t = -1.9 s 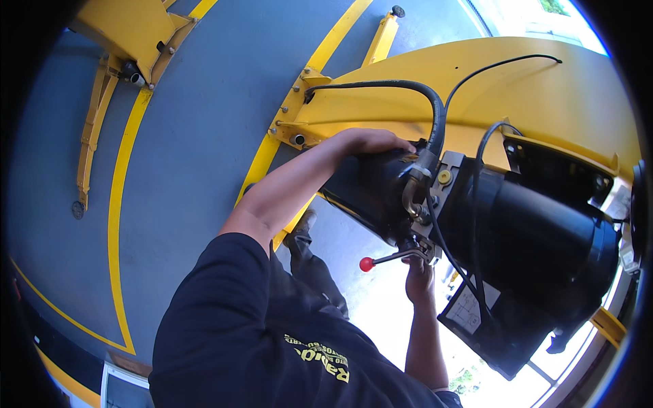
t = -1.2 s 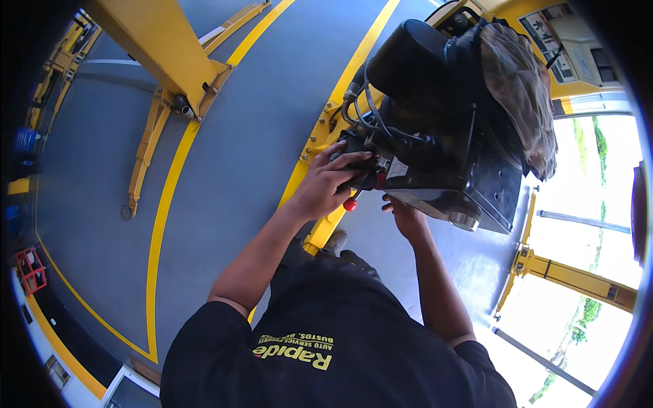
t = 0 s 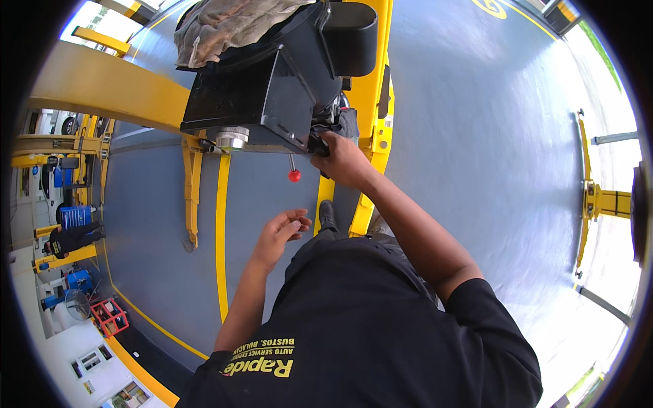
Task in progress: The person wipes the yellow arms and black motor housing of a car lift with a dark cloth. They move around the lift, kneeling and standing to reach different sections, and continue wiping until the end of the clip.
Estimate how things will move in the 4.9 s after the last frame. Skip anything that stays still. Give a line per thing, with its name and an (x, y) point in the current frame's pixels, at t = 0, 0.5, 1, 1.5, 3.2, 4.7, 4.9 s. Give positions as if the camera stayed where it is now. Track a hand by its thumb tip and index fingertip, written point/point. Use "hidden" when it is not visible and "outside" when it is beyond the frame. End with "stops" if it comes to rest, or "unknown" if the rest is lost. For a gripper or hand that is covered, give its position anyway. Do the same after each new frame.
dark cloth with red and green patches: (337, 131) (332, 125) (342, 107) (342, 108) (225, 53) (368, 90) (273, 96)
round tan quilted rag: (233, 22) (233, 22) (233, 22) (233, 22) hidden (170, 84) (195, 110)
left hand: (298, 221)/(306, 212) (326, 198)/(334, 191) (292, 215)/(300, 207) (166, 67)/(174, 35) (238, 66)/(237, 54) (148, 82)/(169, 57) (171, 108)/(190, 69)
right hand: (318, 157)/(317, 144) (316, 153)/(308, 141) (337, 131)/(336, 119) (343, 115)/(343, 119) (210, 11)/outside (408, 79)/(385, 64) (254, 142)/(287, 60)

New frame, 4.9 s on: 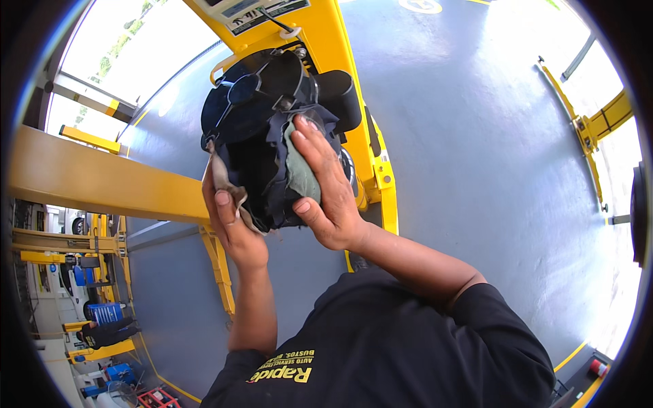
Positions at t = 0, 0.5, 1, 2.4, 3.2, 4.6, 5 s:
dark cloth with red and green patches: (298, 165) (321, 173) (319, 192) (326, 224) (308, 180) (345, 217) (316, 212)
round tan quilted rag: (231, 192) (221, 199) (207, 216) hidden (262, 113) stops
left hand: (212, 192)/(214, 157) (205, 192)/(198, 176) (183, 201)/(176, 191) (190, 232)/(208, 217) (310, 242)/(329, 238) (321, 235)/(334, 233) (320, 242)/(331, 239)
right hand: (294, 206)/(299, 134) (324, 208)/(324, 150) (328, 217)/(316, 189) (347, 164)/(291, 199) (300, 222)/(316, 176) (324, 224)/(328, 216) (301, 255)/(333, 215)

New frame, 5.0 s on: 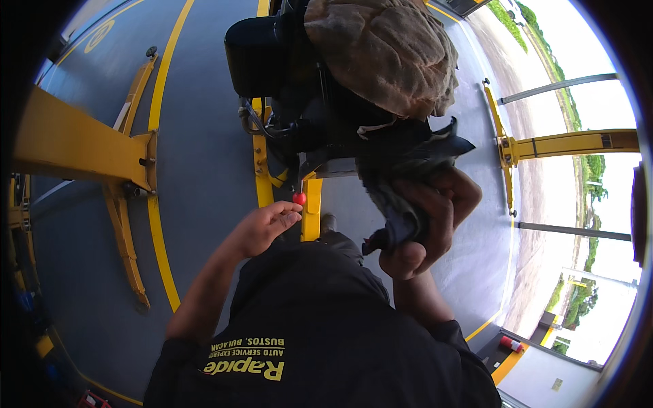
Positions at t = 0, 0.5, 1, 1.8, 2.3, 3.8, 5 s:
dark cloth with red and green patches: (408, 184) (393, 183) (370, 182) (343, 175) (337, 164) (324, 182) (320, 190)
left hand: (296, 213)/(299, 209) (280, 215)/(284, 209) (259, 223)/(266, 215) (250, 295)/(251, 285) (174, 245)/(182, 236) (165, 213)/(173, 206) (181, 224)/(188, 214)
right hand: (395, 235)/(415, 189) (373, 179)/(403, 178) (354, 173)/(371, 173) (332, 174)/(354, 173) (361, 154)/(370, 162) (335, 180)/(330, 183) (336, 187)/(335, 190)

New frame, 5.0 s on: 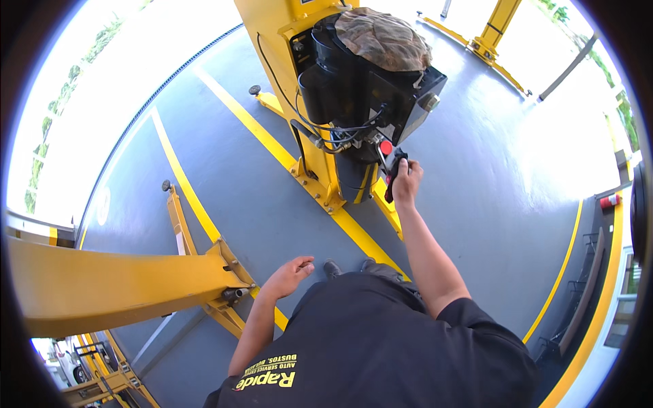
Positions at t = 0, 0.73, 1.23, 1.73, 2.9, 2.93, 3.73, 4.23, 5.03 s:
dark cloth with red and green patches: (395, 171) (382, 168) (371, 160) (368, 214) (265, 187) (269, 197) (347, 95) (321, 66) (348, 77)
left hand: (313, 266)/(311, 259) (296, 232)/(299, 228) (263, 208)/(268, 207) (274, 207)/(281, 207) (260, 187)/(280, 188) (261, 190)/(280, 185) (341, 102)/(337, 77) (318, 79)/(316, 55) (323, 87)/(337, 64)
right hand: (404, 160)/(404, 164) (404, 156)/(390, 141) (377, 154)/(377, 147) (377, 205)/(379, 193) (274, 168)/(280, 171) (271, 170)/(276, 170) (388, 16)/(402, 19) (390, 21)/(409, 24) (405, 22)/(415, 25)

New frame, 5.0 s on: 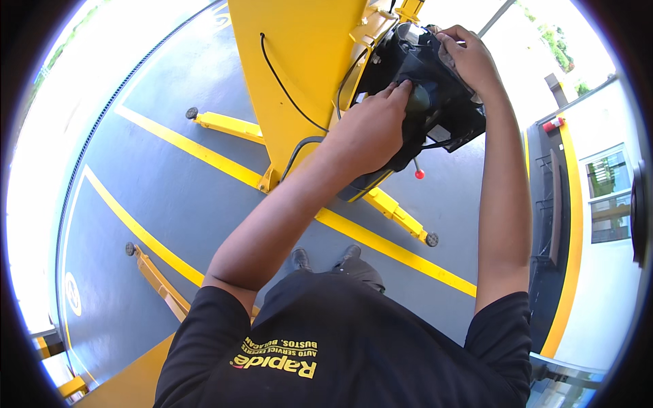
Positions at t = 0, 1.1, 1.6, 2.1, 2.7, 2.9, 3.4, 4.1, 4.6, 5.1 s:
dark cloth with red and green patches: (420, 97) (267, 144) (358, 149) (350, 125) (356, 131) (363, 136) (327, 181) (337, 96) (343, 103) (289, 111)
left hand: (395, 107)/(398, 79) (240, 143)/(250, 125) (377, 165)/(369, 143) (349, 124)/(354, 118) (373, 137)/(365, 123) (377, 158)/(379, 138) (321, 181)/(325, 165) (334, 114)/(340, 106) (333, 120)/(341, 108) (292, 116)/(290, 97)
right hand: (441, 34)/(442, 35) (443, 31)/(447, 34) (458, 36)/(454, 33) (467, 37)/(460, 34) (467, 32)/(462, 30) (469, 35)/(464, 34) (460, 41)/(456, 41) (452, 37)/(447, 40) (455, 38)/(452, 38) (457, 41)/(454, 41)

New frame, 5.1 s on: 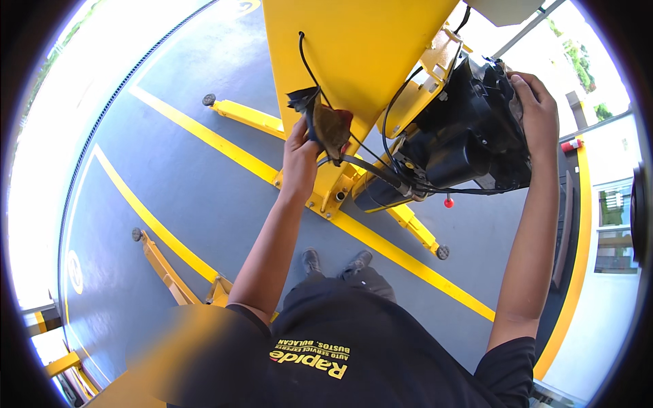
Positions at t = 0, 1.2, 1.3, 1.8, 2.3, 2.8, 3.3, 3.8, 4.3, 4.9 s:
dark cloth with red and green patches: (324, 124) (292, 132) (302, 109) (323, 102) (292, 208) (277, 219) (265, 249) (232, 204) (260, 190) (285, 124)
left hand: (328, 132)/(326, 108) (296, 149)/(280, 109) (305, 132)/(286, 96) (325, 124)/(327, 91) (279, 214)/(279, 191) (254, 213)/(276, 200) (231, 245)/(252, 226) (242, 232)/(213, 192) (184, 178)/(196, 164) (180, 118)/(191, 118)
right hand: (517, 79)/(511, 76) (520, 78)/(512, 75) (520, 78)/(513, 75) (522, 81)/(514, 77) (519, 78)/(511, 74) (514, 71)/(507, 69) (390, 215)/(380, 204) (233, 217)/(234, 204) (270, 181)/(269, 178) (293, 132)/(302, 139)

